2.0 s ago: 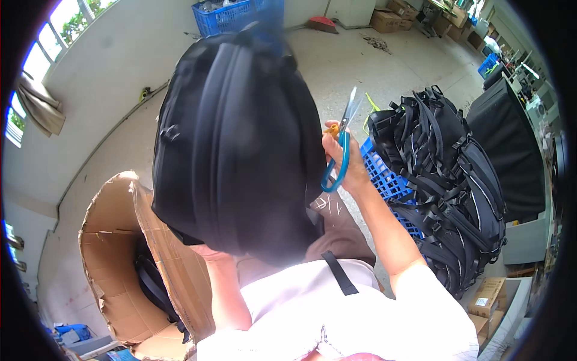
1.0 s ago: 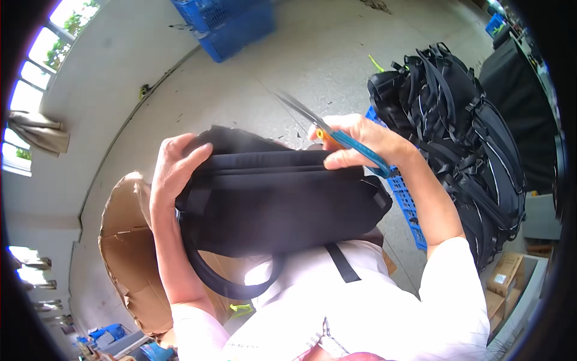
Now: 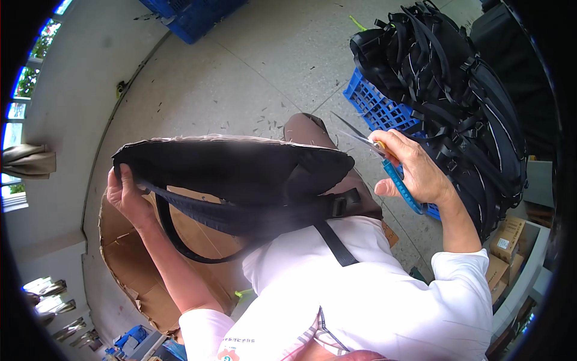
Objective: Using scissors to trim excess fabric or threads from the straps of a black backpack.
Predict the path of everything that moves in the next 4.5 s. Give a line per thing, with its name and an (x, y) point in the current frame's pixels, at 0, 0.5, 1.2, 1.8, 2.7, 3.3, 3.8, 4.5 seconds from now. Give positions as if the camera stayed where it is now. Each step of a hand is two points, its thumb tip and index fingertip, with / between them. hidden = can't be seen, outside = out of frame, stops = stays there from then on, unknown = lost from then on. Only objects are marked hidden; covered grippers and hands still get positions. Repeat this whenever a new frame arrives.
scissors with blue and orange handles: (380, 153) (366, 166) (341, 139) (324, 143) (294, 144) (282, 146) (272, 143) (267, 147)
black backpack panel: (239, 180) (239, 182) (237, 187) (228, 189) (227, 194) (222, 196) stops
left hand: (124, 163)/(126, 161) (123, 166)/(126, 163) (124, 174)/(126, 170) (131, 178)/(131, 174) (134, 180)/(137, 173) (135, 180)/(138, 176) (133, 182)/(135, 177) (138, 180)/(144, 174)
right hand: (368, 200)/(373, 144) (357, 202)/(365, 161) (342, 186)/(344, 125) (322, 181)/(336, 137) (296, 188)/(304, 135) (287, 196)/(293, 135) (278, 193)/(284, 135) (268, 181)/(275, 137)

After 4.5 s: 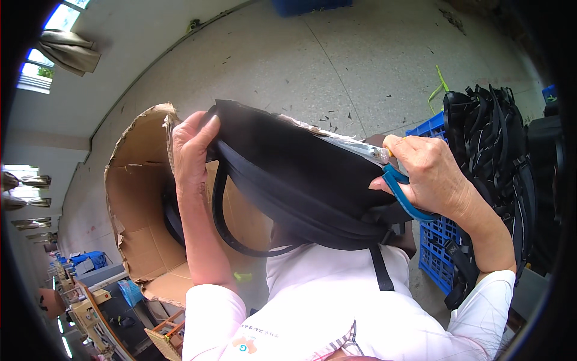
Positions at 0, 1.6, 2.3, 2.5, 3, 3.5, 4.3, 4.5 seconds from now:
scissors with blue and orange handles: (384, 158) (351, 138) (348, 139) (351, 139) (359, 123) (368, 125) (371, 125) (370, 121)
black backpack panel: (302, 180) (298, 180) (299, 185) (304, 183) (318, 185) (324, 199) (331, 197) (330, 197)
left hand: (216, 118)/(223, 115) (220, 125)/(227, 119) (222, 126)/(230, 120) (222, 126)/(228, 123) (241, 125)/(239, 117) (252, 136)/(244, 128) (266, 137)/(252, 128) (264, 138)/(249, 128)
right hand: (372, 188)/(393, 153) (340, 164)/(362, 132) (341, 171)/(358, 136) (340, 169)/(357, 133) (346, 181)/(357, 115) (361, 187)/(366, 110) (363, 181)/(379, 120) (368, 171)/(381, 101)

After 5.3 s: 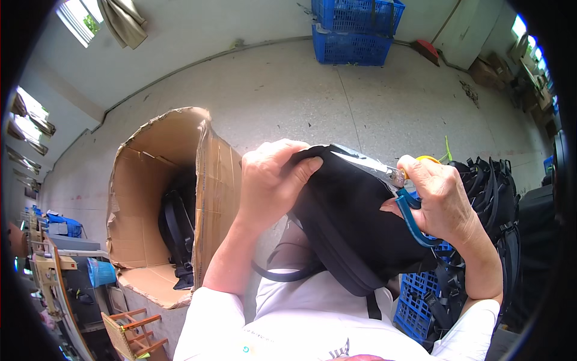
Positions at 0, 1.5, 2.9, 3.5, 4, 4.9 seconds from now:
scissors with blue and orange handles: (397, 179) (415, 170) hidden (470, 171) (447, 133) (488, 300)
black backpack panel: (352, 221) (373, 225) (419, 160) (380, 172) (200, 192) hidden
left hand: (319, 164)/(307, 155) (348, 165)/(341, 156) (355, 193)/(366, 184) (336, 184)/(341, 167) (149, 233)/(152, 217) (339, 245)/(348, 223)
right hand: (382, 209)/(402, 168) (404, 221)/(415, 168) (496, 160)/(491, 146) (448, 160)/(448, 146) (436, 132)/(430, 108) (495, 286)/(494, 287)

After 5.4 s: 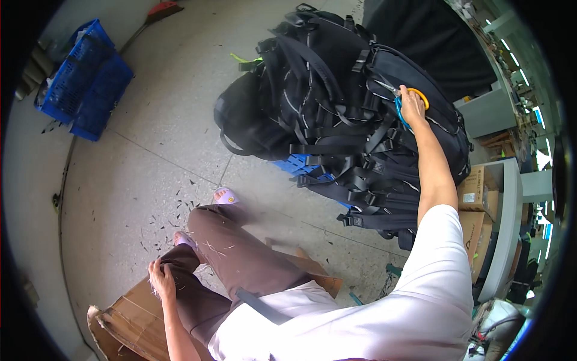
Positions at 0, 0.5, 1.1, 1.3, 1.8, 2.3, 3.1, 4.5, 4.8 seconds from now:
scissors with blue and orange handles: (402, 97) (398, 104) outside outside outside (199, 262) (236, 255) (188, 283) (196, 291)
black backpack panel: (419, 99) (406, 97) (262, 322) (251, 319) (190, 346) (100, 323) (170, 323) (166, 316) (168, 319)
left hand: (165, 267)/(158, 261) (161, 281)/(157, 275) (236, 289)/(252, 272) (306, 324)/(299, 309) (111, 256)/(107, 259) unknown
right hand: (405, 98)/(404, 90) (403, 110)/(399, 89) outside outside outside (182, 317)/(156, 204) (230, 285)/(210, 256) (206, 312)/(185, 271) (208, 314)/(186, 281)

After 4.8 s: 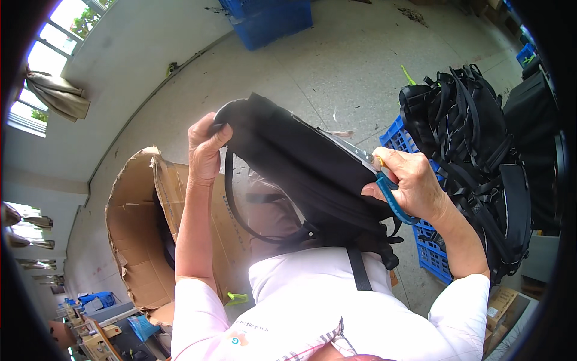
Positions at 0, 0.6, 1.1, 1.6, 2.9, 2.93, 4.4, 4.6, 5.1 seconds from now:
scissors with blue and orange handles: (377, 168) (369, 164) (371, 133) (361, 137) (382, 122) (381, 122) (406, 148) (376, 156) (358, 167)
black backpack panel: (307, 180) (304, 180) (317, 176) (311, 181) (325, 177) (326, 177) (265, 193) (276, 198) (275, 203)
left hand: (230, 127)/(232, 118) (233, 132)/(233, 119) (243, 134)/(241, 121) (255, 131)/(249, 129) (278, 138)/(273, 125) (278, 138)/(273, 125) (236, 184)/(239, 168) (247, 187)/(252, 168) (248, 190)/(252, 171)
right hand: (361, 196)/(375, 156) (356, 197)/(369, 154) (355, 181)/(370, 128) (351, 174)/(362, 127) (376, 160)/(386, 113) (376, 160)/(386, 113) (382, 184)/(387, 132) (368, 201)/(375, 147) (351, 202)/(357, 156)

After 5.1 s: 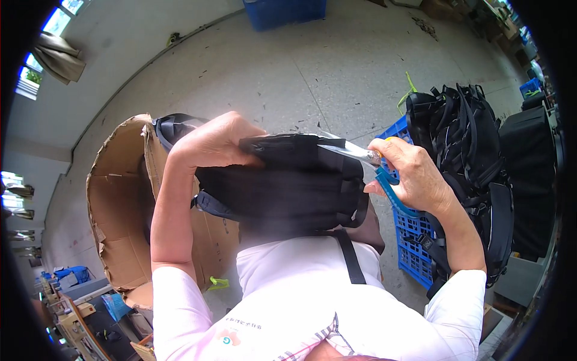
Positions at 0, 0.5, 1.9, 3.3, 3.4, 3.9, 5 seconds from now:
scissors with blue and orange handles: (374, 160) (367, 156) (364, 152) (350, 136) (346, 136) (339, 140) (324, 141)
black backpack panel: (284, 185) (281, 186) (286, 182) (270, 175) (269, 174) (265, 177) (255, 182)
left hand: (256, 168)/(263, 148) (255, 172)/(260, 153) (208, 149)/(206, 138) (191, 127)/(191, 113) (191, 127)/(191, 113) (188, 135)/(187, 122) (190, 142)/(191, 134)
right hand: (363, 194)/(373, 149) (358, 188)/(368, 147) (352, 180)/(345, 154) (346, 181)/(354, 130) (344, 181)/(352, 129) (333, 176)/(349, 140) (319, 177)/(330, 136)

